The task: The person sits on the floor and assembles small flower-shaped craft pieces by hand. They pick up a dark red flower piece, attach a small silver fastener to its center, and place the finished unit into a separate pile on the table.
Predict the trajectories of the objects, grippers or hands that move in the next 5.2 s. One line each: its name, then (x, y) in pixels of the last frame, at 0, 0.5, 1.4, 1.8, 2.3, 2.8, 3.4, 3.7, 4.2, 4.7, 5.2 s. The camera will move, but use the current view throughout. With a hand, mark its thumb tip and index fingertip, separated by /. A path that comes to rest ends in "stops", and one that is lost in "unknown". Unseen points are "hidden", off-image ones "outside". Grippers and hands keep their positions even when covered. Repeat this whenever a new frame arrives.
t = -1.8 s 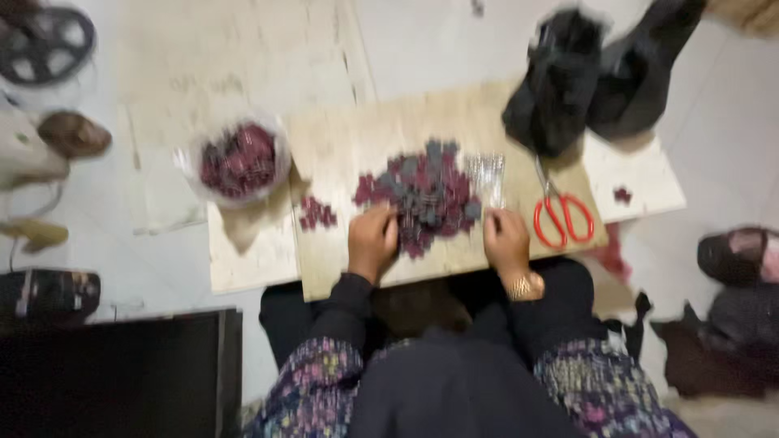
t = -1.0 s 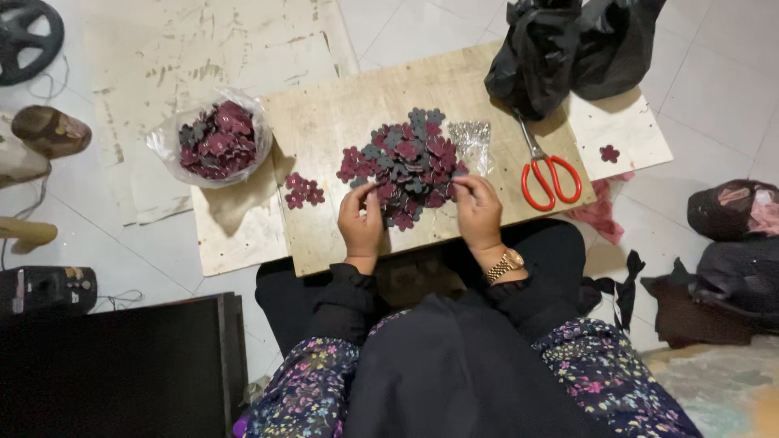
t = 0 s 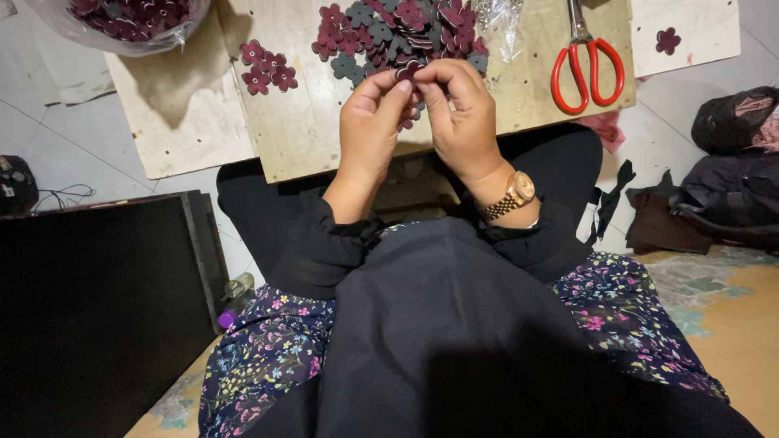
dark red flower piece: (409, 72) (410, 86) (403, 99) (397, 109) (399, 107) (400, 122) (315, 111) (248, 98) (265, 104) stops
small clear bag of silver fasteners: (499, 19) (499, 19) (499, 19) (499, 19) (499, 19) (499, 19) (499, 19) (499, 19) (499, 35) (494, 48) (505, 48)
left hand: (403, 85)/(409, 76) (407, 98)/(414, 91) (400, 109)/(409, 108) (395, 116)/(404, 116) (392, 115)/(403, 113) (393, 131)/(400, 122) (309, 117)/(305, 111) (264, 106)/(240, 89) (364, 102)/(347, 86) (347, 108)/(340, 103) (348, 106)/(341, 101)
right hand: (425, 85)/(425, 78) (425, 94)/(428, 86) (415, 116)/(412, 105) (409, 116)/(408, 106) (407, 122)/(408, 111) (407, 129)/(421, 109) (482, 73)/(478, 52) (498, 71)/(497, 60) (496, 72)/(499, 64) (500, 84)/(505, 70) (513, 75)/(519, 75)

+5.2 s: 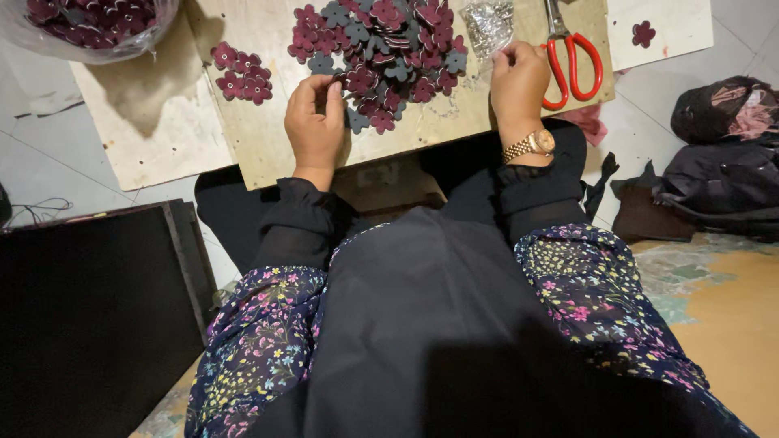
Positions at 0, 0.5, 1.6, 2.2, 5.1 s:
dark red flower piece: (337, 79) (340, 85) (375, 102) (273, 97) (262, 92)
left hand: (336, 85)/(329, 80) (339, 93)/(331, 77) (369, 113)/(369, 104) (271, 104)/(270, 98) (272, 99)/(261, 86)
right hand: (498, 54)/(504, 53) (484, 62)/(490, 59) (390, 124)/(380, 109) (525, 57)/(526, 37) (498, 43)/(502, 1)

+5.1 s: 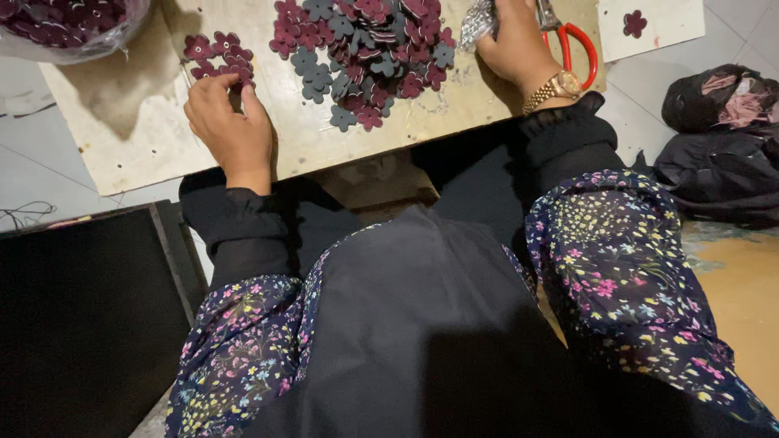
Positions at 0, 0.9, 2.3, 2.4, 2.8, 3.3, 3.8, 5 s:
small clear bag of silver fasteners: (480, 22) (469, 10) (468, 10) (468, 12) (469, 15) (467, 16) (467, 17) (473, 11)
right hand: (483, 33)/outside (473, 14)/(482, 4) (467, 22)/(471, 4) (468, 16)/(474, 1) (472, 22)/(474, 3) (470, 28)/(480, 15) (482, 23)/(472, 14) (458, 19)/(465, 10)

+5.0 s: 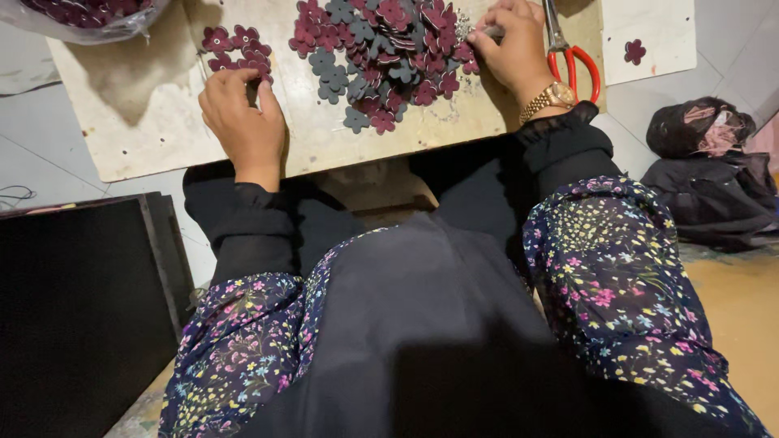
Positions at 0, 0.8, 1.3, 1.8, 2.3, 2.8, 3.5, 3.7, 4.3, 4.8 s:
dark red flower piece: (257, 80) (257, 78) (260, 80) (255, 76) (259, 65) stops
dark red flower piece: hidden hidden hidden hidden hidden hidden (341, 70) (337, 64) (361, 76) (384, 83)
small clear bag of silver fasteners: (487, 30) (509, 19) (511, 10) (513, 0) (551, 6) stops
left hand: (267, 87)/(257, 75) (268, 87)/(256, 75) (269, 89)/(258, 76) (265, 85)/(251, 69) (306, 98)/(295, 74) (351, 80)/(335, 63) (328, 78)/(333, 62) (333, 73)/(331, 61) (349, 86)/(344, 71) (375, 97)/(379, 82)
right hand: (473, 36)/(480, 28) (518, 8)/(512, 7) unknown

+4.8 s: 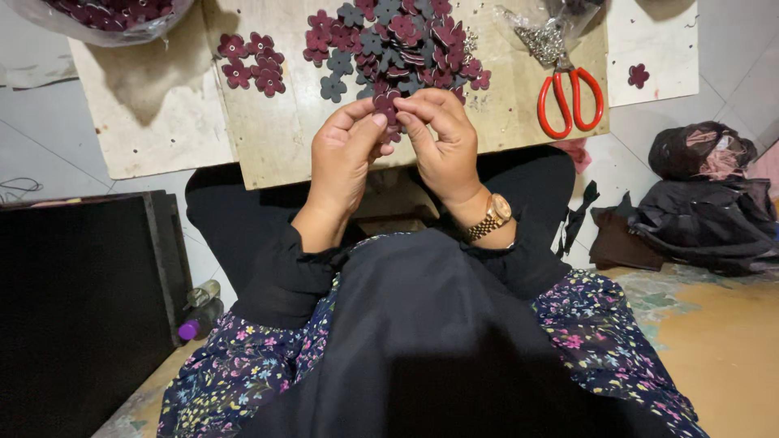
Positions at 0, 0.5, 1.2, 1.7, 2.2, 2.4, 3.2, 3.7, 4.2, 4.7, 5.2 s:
dark red flower piece: (386, 106) (395, 112) (390, 132) (273, 96) (257, 81) stops
dark red flower piece: (480, 79) (480, 79) (480, 79) (477, 67) (479, 62) (477, 61) (501, 60) (393, 112) (384, 114) (394, 118) (381, 124)
left hand: (377, 119)/(381, 104) (387, 126)/(389, 114) (392, 143)/(391, 132) (271, 100)/(268, 91) (300, 100)/(282, 78) (331, 109)/(320, 86) (327, 109)/(319, 91) (390, 121)/(397, 109) (378, 124)/(390, 117) (383, 129)/(395, 118) (356, 130)/(362, 121)
right hand: (403, 119)/(400, 104) (406, 127)/(407, 111) (409, 134)/(413, 120) (484, 74)/(491, 56) (481, 76)/(492, 65) (484, 75)/(488, 62) (505, 65)/(507, 56) (410, 112)/(408, 103) (396, 128)/(397, 116) (404, 126)/(409, 119) (404, 147)/(390, 129)

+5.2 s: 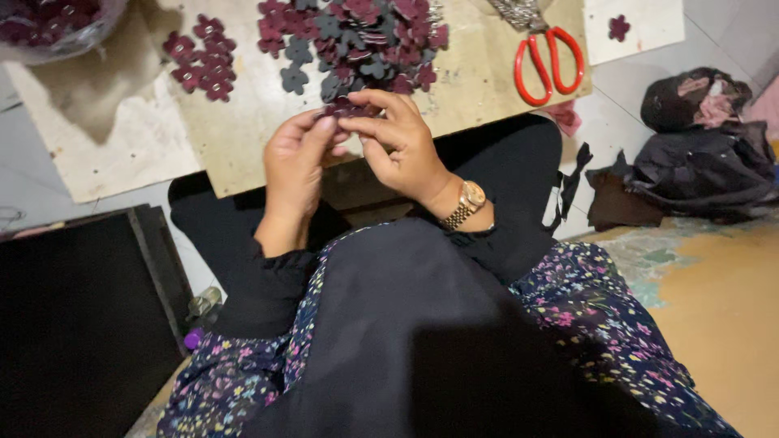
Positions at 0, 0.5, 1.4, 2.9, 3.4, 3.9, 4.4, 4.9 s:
dark red flower piece: (346, 111) (225, 96) (211, 88) stops
dark red flower piece: hidden (447, 38) (414, 58) (331, 109) (341, 106) (342, 110) (346, 117) (349, 117)
left hand: (322, 121)/(327, 109) (224, 103)/(215, 88) (348, 113)/(338, 90) (331, 119)/(340, 113) (334, 121)/(344, 112) (336, 123)/(346, 116) (341, 128)/(349, 122) (346, 132)/(351, 123)
right hand: (372, 133)/(353, 115) (444, 39)/(454, 28) (424, 59)/(429, 45) (341, 120)/(337, 109) (352, 118)/(348, 111) (354, 120)/(354, 114) (358, 124)/(356, 116) (361, 126)/(365, 119)

